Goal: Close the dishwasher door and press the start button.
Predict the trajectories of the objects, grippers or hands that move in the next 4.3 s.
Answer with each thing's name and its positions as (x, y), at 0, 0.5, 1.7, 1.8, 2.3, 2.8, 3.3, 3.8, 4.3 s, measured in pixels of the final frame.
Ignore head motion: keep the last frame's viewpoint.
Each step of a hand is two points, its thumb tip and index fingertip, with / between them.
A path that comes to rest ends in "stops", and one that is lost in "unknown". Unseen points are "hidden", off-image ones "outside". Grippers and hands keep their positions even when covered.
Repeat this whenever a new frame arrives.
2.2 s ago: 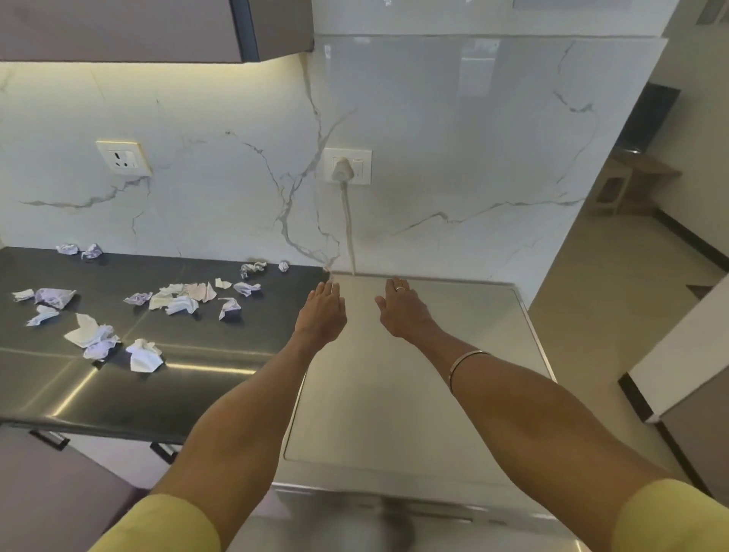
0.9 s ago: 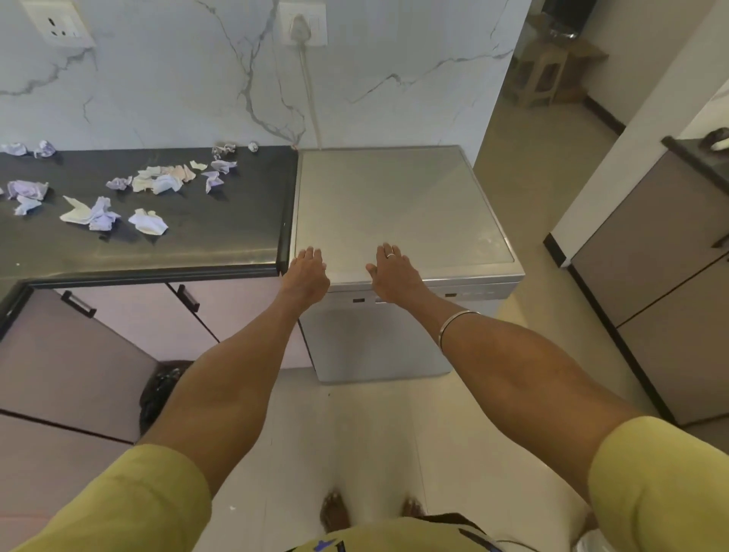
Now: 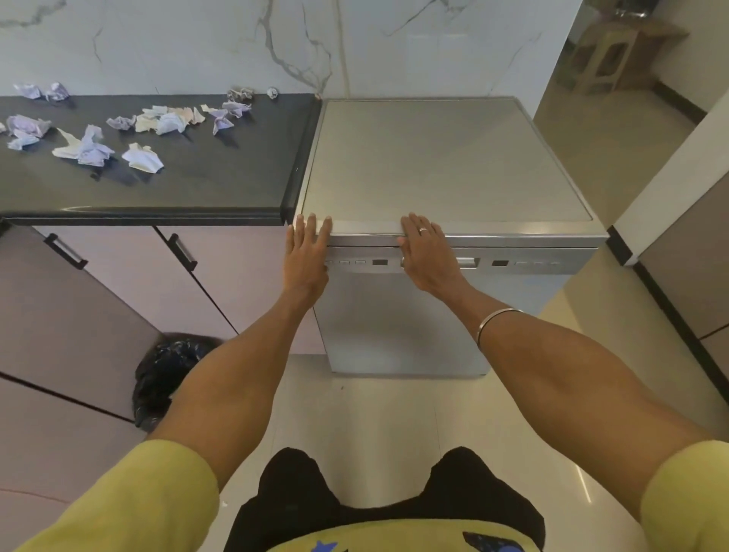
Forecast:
left hand: (319, 267)/(324, 218) (323, 264)/(324, 223) (324, 235)/(317, 212) (324, 229)/(319, 207) (317, 237)/(313, 234) (326, 231)/(320, 211) (319, 233)/(315, 215) (274, 225)/(271, 209) (173, 214)/(170, 201)
right hand: (405, 238)/(409, 222) (403, 242)/(409, 219) (428, 252)/(437, 224) (434, 251)/(443, 226) (450, 251)/(461, 241) (455, 242)/(459, 232) (451, 242)/(458, 229) (399, 222)/(406, 214) (294, 208)/(299, 200)

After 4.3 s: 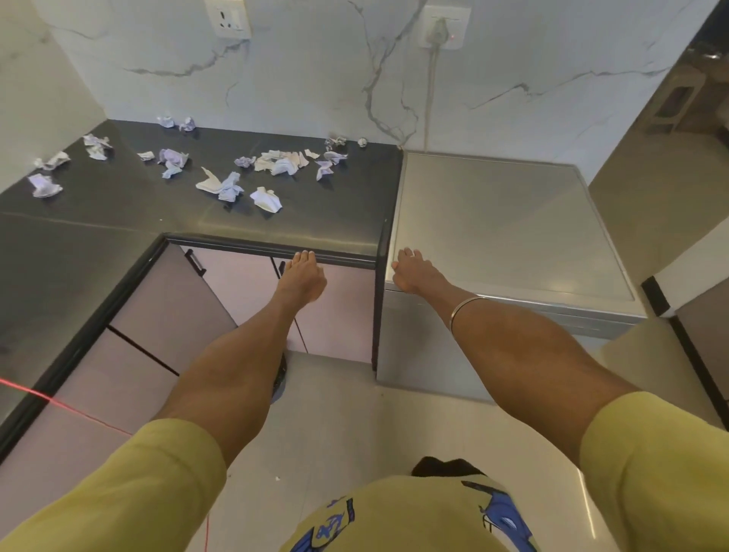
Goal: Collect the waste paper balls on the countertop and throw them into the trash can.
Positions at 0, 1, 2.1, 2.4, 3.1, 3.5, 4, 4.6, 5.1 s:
crumpled white paper: (265, 200) (265, 200) (256, 195) (228, 193) (201, 199) (194, 205) (193, 206) (196, 207) hidden
long crumpled white paper: (210, 182) (210, 182) (210, 182) (210, 182) (210, 182) (206, 180) (214, 190) (210, 191) (213, 200)
left hand: (315, 267)/(308, 253) (246, 206)/(239, 210) (202, 202)/(212, 207) (196, 201)/(211, 205) (187, 183)/(213, 183) (190, 193)/(199, 194) (187, 195)/(194, 190) (186, 193)/(196, 195) (196, 170)/(207, 174)
right hand: (400, 271)/(401, 262) (306, 182)/(311, 188) (254, 194)/(258, 190) (229, 194)/(233, 191) (198, 197)/(197, 185) (209, 159)/(198, 157) (216, 188)/(219, 179) (218, 169)/(209, 173) (202, 174)/(197, 174)

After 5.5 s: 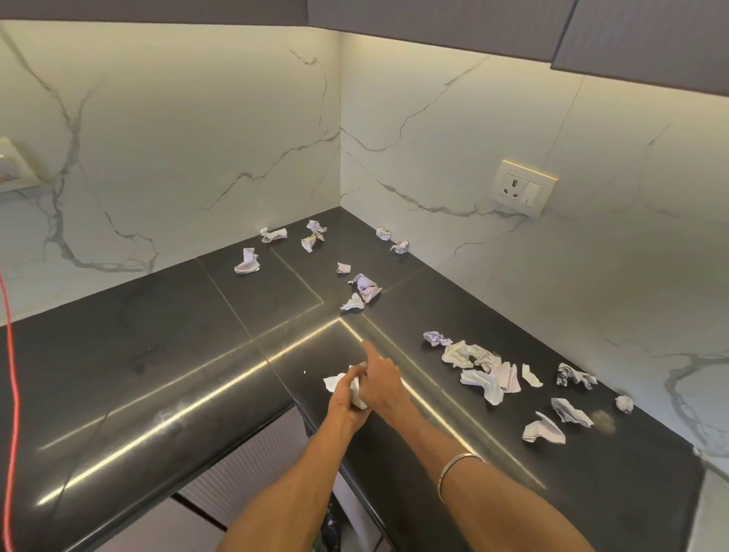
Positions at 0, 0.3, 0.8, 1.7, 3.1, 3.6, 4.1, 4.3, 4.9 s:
long crumpled white paper: (357, 390) (366, 374) (365, 402) (428, 425) (471, 432) (472, 426) (469, 430) (473, 427) (468, 430)
crumpled lavender paper: (392, 395) (392, 395) (400, 401) (445, 409) hidden hidden hidden hidden hidden
curved crumpled white paper: (543, 429) (543, 429) (543, 429) (543, 429) (530, 438) (494, 399) (483, 408) hidden hidden
crumpled white-purple paper: (571, 413) (571, 413) (571, 413) (571, 413) (571, 413) (571, 413) (571, 413) (571, 413) (555, 412)
left hand: (372, 368)/(370, 372) (369, 361)/(361, 361) (376, 384)/(374, 380) (445, 394)/(453, 407) (496, 412)/(493, 412) (491, 394)/(497, 400) (504, 406)/(500, 406) (501, 407)/(497, 405) (499, 406)/(489, 400)
right hand: (360, 372)/(363, 345) (394, 354)/(382, 347) (392, 410)/(395, 390) (445, 416)/(442, 408) (544, 460)/(535, 436) (503, 409)/(503, 400) (484, 417)/(479, 416) (522, 400)/(509, 411) (552, 419)/(554, 402)

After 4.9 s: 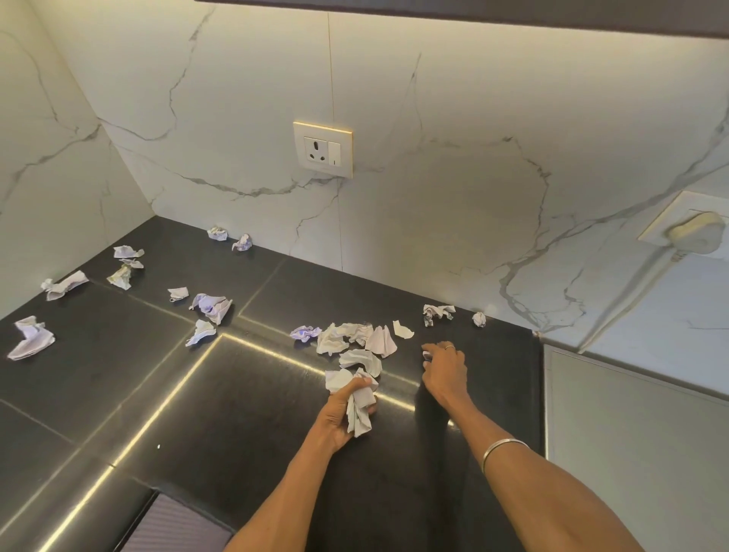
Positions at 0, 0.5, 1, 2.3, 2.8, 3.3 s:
long crumpled white paper: (359, 413) (361, 415) (342, 427) (284, 453) (229, 532) outside
crumpled white-purple paper: (428, 355) (403, 361) (347, 380) (273, 408) (223, 463) outside
crumpled gray-white paper: (361, 361) (361, 361) (361, 361) (309, 385) hidden hidden
left hand: (374, 383)/(367, 378) (375, 384)/(368, 378) (354, 393)/(357, 390) (287, 417)/(283, 417) (240, 480)/(240, 477) outside
right hand: (427, 364)/(425, 346) (406, 357)/(402, 352) (342, 375)/(343, 377) (306, 382)/(299, 384) (211, 470)/(212, 471) outside

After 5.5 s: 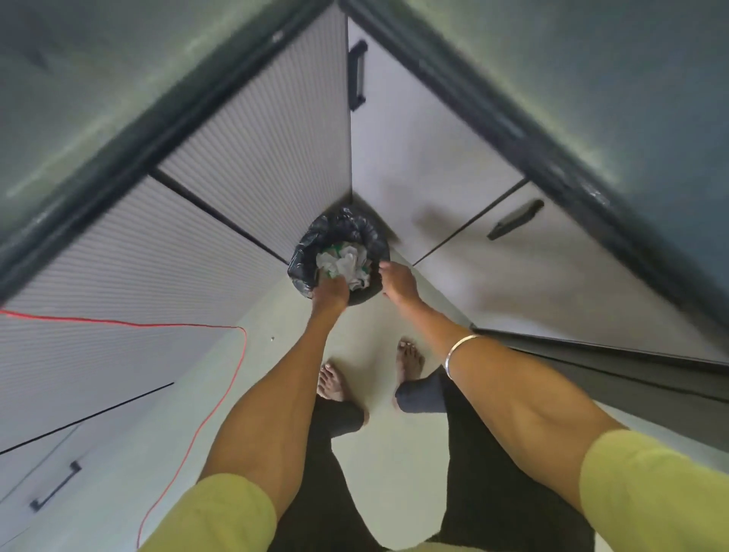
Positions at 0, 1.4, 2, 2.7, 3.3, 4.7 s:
left hand: (336, 278)/(338, 285) (419, 128)/(421, 159) outside/(609, 7) outside outside outside
right hand: (383, 271)/(374, 270) (462, 184)/(478, 135) outside outside outside outside

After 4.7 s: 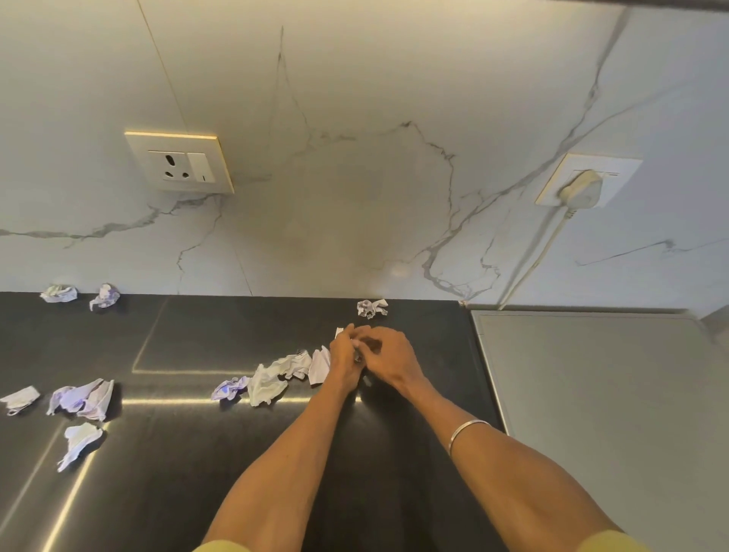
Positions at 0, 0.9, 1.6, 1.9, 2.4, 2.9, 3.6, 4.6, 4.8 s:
small paper ball: (359, 355) (339, 364) (346, 376) (322, 381) (299, 380) hidden hidden hidden hidden
crumpled printed paper: (371, 307) (372, 331) (369, 341) (366, 338) (329, 345) (274, 381) (248, 400) (225, 442) (228, 444)
small white paper scrap: (339, 331) (339, 331) (339, 331) (339, 331) (339, 331) (339, 331) (332, 354) hidden hidden
folded pale pink paper: (320, 365) (320, 365) (320, 365) (320, 365) (320, 365) (320, 365) (320, 365) (293, 399) (287, 406)
left hand: (355, 330)/(370, 331) (342, 347)/(350, 341) (352, 362)/(354, 360) (330, 364)/(331, 362) (295, 355)/(307, 352) (271, 357)/(274, 365) (248, 377)/(251, 381) (223, 417)/(228, 422) (231, 416)/(235, 422)
right hand: (356, 341)/(352, 339) (373, 337)/(375, 330) (353, 351)/(347, 374) (363, 344)/(361, 321) (329, 349)/(324, 343) (286, 373)/(276, 371) (331, 354)/(326, 359) (252, 401)/(232, 383) (280, 409)/(294, 368)

